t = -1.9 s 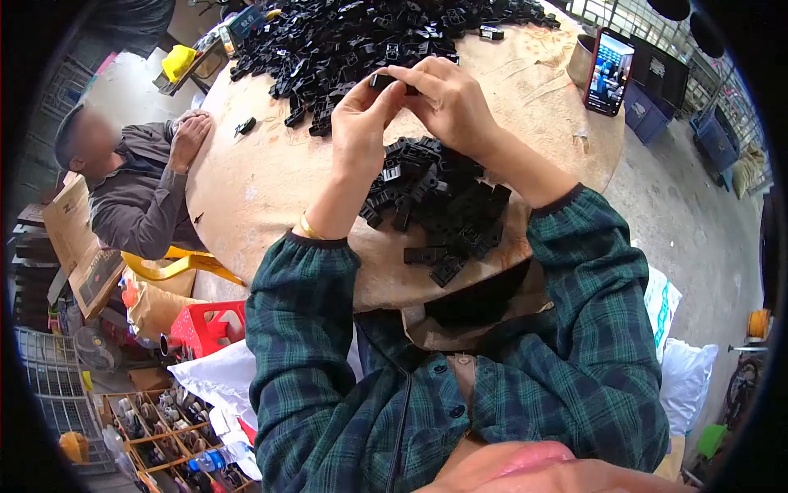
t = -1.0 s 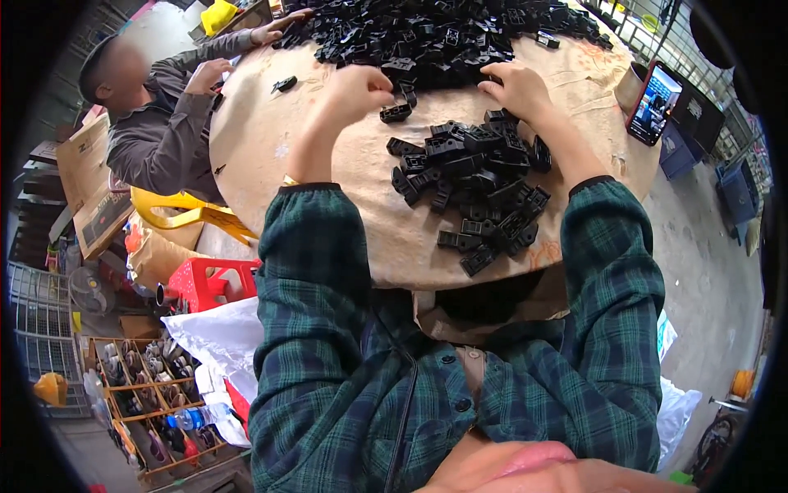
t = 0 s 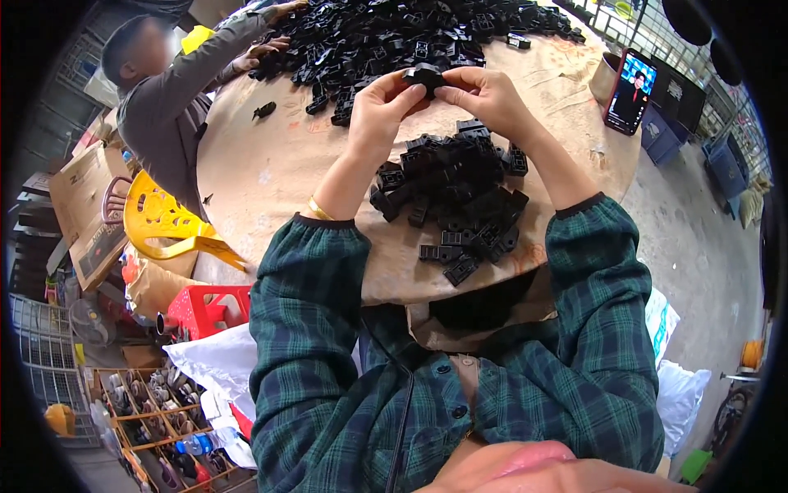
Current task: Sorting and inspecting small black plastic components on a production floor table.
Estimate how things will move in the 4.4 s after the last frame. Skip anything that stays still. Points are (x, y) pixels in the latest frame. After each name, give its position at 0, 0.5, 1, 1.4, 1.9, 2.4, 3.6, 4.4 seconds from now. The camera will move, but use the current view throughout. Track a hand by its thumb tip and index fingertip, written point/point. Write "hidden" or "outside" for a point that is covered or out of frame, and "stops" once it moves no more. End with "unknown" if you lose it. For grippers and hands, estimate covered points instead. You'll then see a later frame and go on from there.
black plastic clip piece: (415, 78) (415, 83) (456, 148) hidden hidden hidden hidden hidden
black plastic clip piece: (432, 79) (432, 89) (465, 149) hidden hidden hidden hidden hidden
black plastic clip piece: hidden hidden hidden (386, 108) (429, 107) (416, 76) (465, 155) hidden
black plastic clip piece: hidden hidden hidden (478, 84) (436, 76) (432, 80) (475, 153) hidden
left hand: (420, 87)/(419, 73) (424, 84)/(424, 72) (462, 157)/(475, 136) (375, 111)/(389, 96) (434, 115)/(426, 105) (419, 88)/(417, 68) (475, 165)/(492, 125) (395, 90)/(390, 78)
right hand: (439, 94)/(437, 83) (432, 104)/(438, 86) (481, 71)/(482, 57) (487, 86)/(479, 74) (451, 79)/(436, 62) (439, 85)/(437, 74) (460, 84)/(454, 67) (470, 76)/(461, 59)

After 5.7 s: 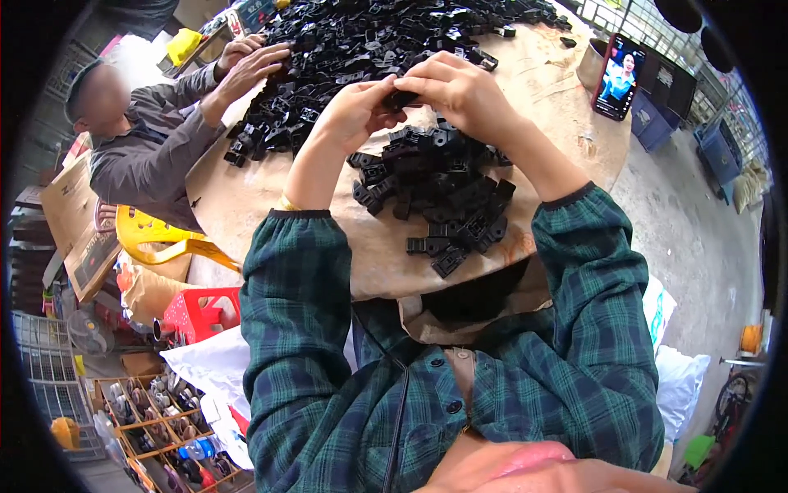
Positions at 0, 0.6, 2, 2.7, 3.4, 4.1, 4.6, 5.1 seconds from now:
black plastic clip piece: (394, 100) (418, 100) hidden hidden hidden hidden hidden hidden
black plastic clip piece: (408, 97) (434, 101) hidden hidden hidden hidden hidden hidden
black plastic clip piece: hidden hidden (405, 72) (409, 64) (442, 120) hidden hidden hidden
black plastic clip piece: hidden hidden (422, 76) (425, 69) (451, 118) hidden hidden hidden
black plastic clip piece: hidden hidden hidden hidden hidden (340, 118) (367, 96) (391, 83)
black plastic clip piece: hidden hidden hidden hidden hidden (450, 64) (418, 74) (408, 78)
left hand: (388, 74)/(405, 88) (425, 109)/(440, 86) (407, 80)/(404, 75) (406, 79)/(407, 58) (455, 131)/(464, 88) (337, 129)/(331, 110) (366, 101)/(364, 88) (395, 92)/(400, 71)
right hand: (425, 98)/(403, 82) (472, 49)/(468, 38) (423, 73)/(419, 60) (423, 72)/(428, 56) (485, 50)/(486, 31) (454, 62)/(445, 46) (431, 79)/(417, 62) (421, 80)/(408, 64)

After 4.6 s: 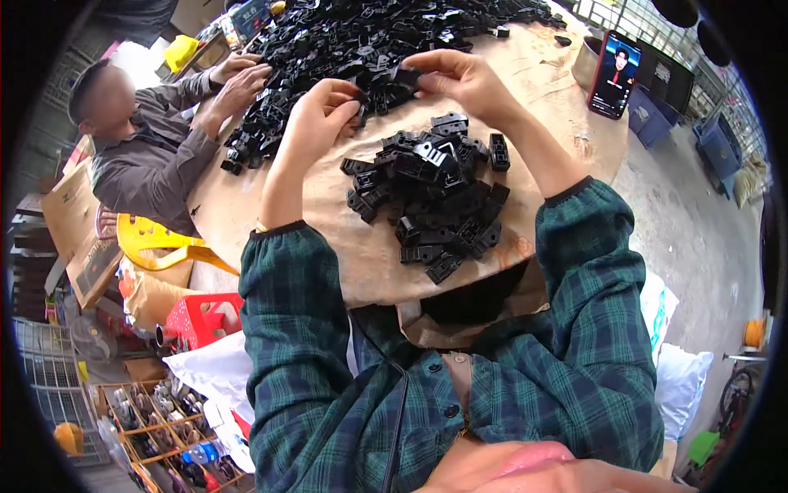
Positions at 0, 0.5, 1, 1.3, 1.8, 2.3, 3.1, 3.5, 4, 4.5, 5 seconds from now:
black plastic clip piece: (358, 101) (380, 87) (393, 79) (393, 78) (382, 81) (449, 166) hidden hidden hidden hidden hidden
black plastic clip piece: (408, 78) (397, 82) (410, 81) (410, 82) (402, 80) (462, 163) hidden hidden hidden hidden hidden
black plastic clip piece: hidden hidden hidden hidden hidden hidden (389, 89) (393, 97) (397, 95) (436, 148) hidden
black plastic clip piece: hidden hidden hidden hidden hidden hidden (411, 94) (404, 91) (407, 90) (446, 146) hidden
left hand: (357, 106)/(355, 93) (385, 97)/(390, 75) (396, 92)/(395, 75) (396, 90)/(394, 73) (389, 84)/(390, 64) (463, 182)/(475, 140) (386, 97)/(400, 93) (391, 100)/(402, 87) (407, 107)/(399, 70) (446, 156)/(448, 127) (319, 94)/(321, 87)
right hand: (421, 82)/(406, 66) (410, 83)/(397, 68) (423, 71)/(406, 64) (421, 70)/(403, 66) (406, 87)/(395, 73) (451, 68)/(449, 51) (418, 98)/(407, 66) (406, 97)/(400, 73) (397, 103)/(401, 77) (470, 57)/(469, 47) (466, 89)/(465, 78)

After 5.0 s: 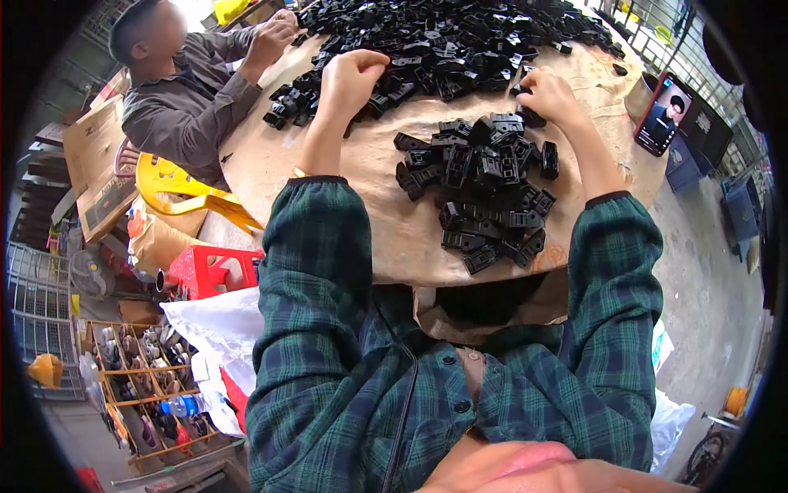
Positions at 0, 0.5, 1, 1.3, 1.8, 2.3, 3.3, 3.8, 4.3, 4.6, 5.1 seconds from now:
small heap of assembled black plastic parts: (483, 189) (483, 189) (483, 189) (483, 189) (483, 189) (483, 189) (519, 224) (550, 236) (565, 235) (570, 229) (565, 227)
black plastic clip piece: hidden (409, 65) (461, 75) (445, 90) (460, 84) (458, 93) hidden hidden hidden hidden hidden
black plastic clip piece: (521, 91) (505, 73) (464, 97) (461, 90) (471, 81) (468, 89) hidden hidden hidden hidden hidden
left hand: (384, 66)/(387, 60) (419, 89)/(412, 78) (455, 65)/(472, 78) (446, 70)/(462, 74) (470, 91)/(469, 71) (472, 101)/(477, 79) (514, 186)/(484, 130) (546, 224)/(531, 163) (549, 254)/(561, 199) (546, 271)/(569, 224) (541, 288)/(559, 256)
right hand: (524, 95)/(524, 84) (503, 80)/(498, 64) (474, 106)/(477, 94) (472, 97)/(479, 92) (472, 88)/(486, 86) (491, 78)/(487, 68) (535, 161)/(524, 141) (577, 212)/(569, 183) (581, 265)/(590, 231) (561, 289)/(587, 255) (572, 304)/(572, 300)

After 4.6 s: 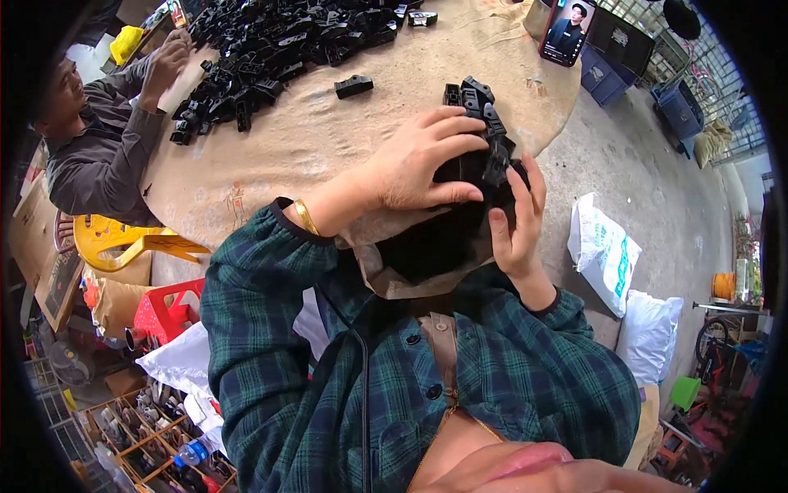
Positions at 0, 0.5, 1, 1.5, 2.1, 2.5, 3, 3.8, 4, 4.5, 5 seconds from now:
small heap of assembled black plastic parts: (478, 142) (474, 143) (447, 149) (463, 161) (493, 199) hidden hidden hidden hidden hidden hidden
black plastic clip assembly: (353, 86) (353, 86) (367, 92) (445, 107) hidden hidden hidden hidden hidden hidden hidden
handful of loose black plastic parts: hidden hidden hidden hidden hidden hidden (390, 13) (370, 41) (376, 38) (380, 52) (382, 54)
left hand: (473, 196)/(483, 143) (470, 211)/(479, 175) (367, 101)/(362, 86) (462, 210)/(462, 113) (469, 261)/(513, 224) (480, 204)/(487, 193) (433, 125)/(428, 111) (424, 105)/(413, 90) (387, 91)/(374, 67) (357, 83)/(362, 62) (386, 93)/(371, 82)
right hand: (494, 209)/(511, 169) (511, 221)/(512, 218) (480, 113)/(473, 86) (468, 137)/(460, 116) (494, 224)/(496, 207) (506, 196)/(506, 189) outside (354, 12)/(356, 7) outside (396, 31)/(394, 23) (395, 32)/(392, 18)

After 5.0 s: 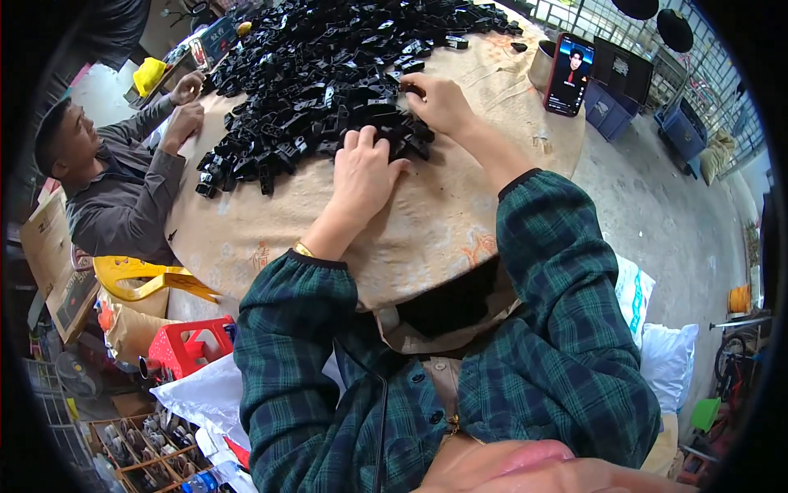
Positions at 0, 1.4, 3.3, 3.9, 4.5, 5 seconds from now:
black plastic clip piece: hidden (360, 112) (405, 205) stops
black plastic clip piece: (409, 89) (377, 114) (411, 194) stops
black plastic clip piece: hidden hidden (390, 131) (362, 94) (363, 114) (368, 141)
black plastic clip piece: hidden hidden (409, 129) (382, 123) (377, 127) (380, 131)
left hand: (401, 161)/(387, 150) (381, 121)/(372, 103) (393, 130)/(389, 121) (365, 112)/(356, 107) (361, 121)/(360, 110) (357, 114)/(372, 118)
right hand: (408, 96)/(404, 81) (388, 102)/(384, 104) (419, 134)/(413, 123) (388, 120)/(375, 113) (382, 128)/(373, 123) (380, 137)/(371, 126)

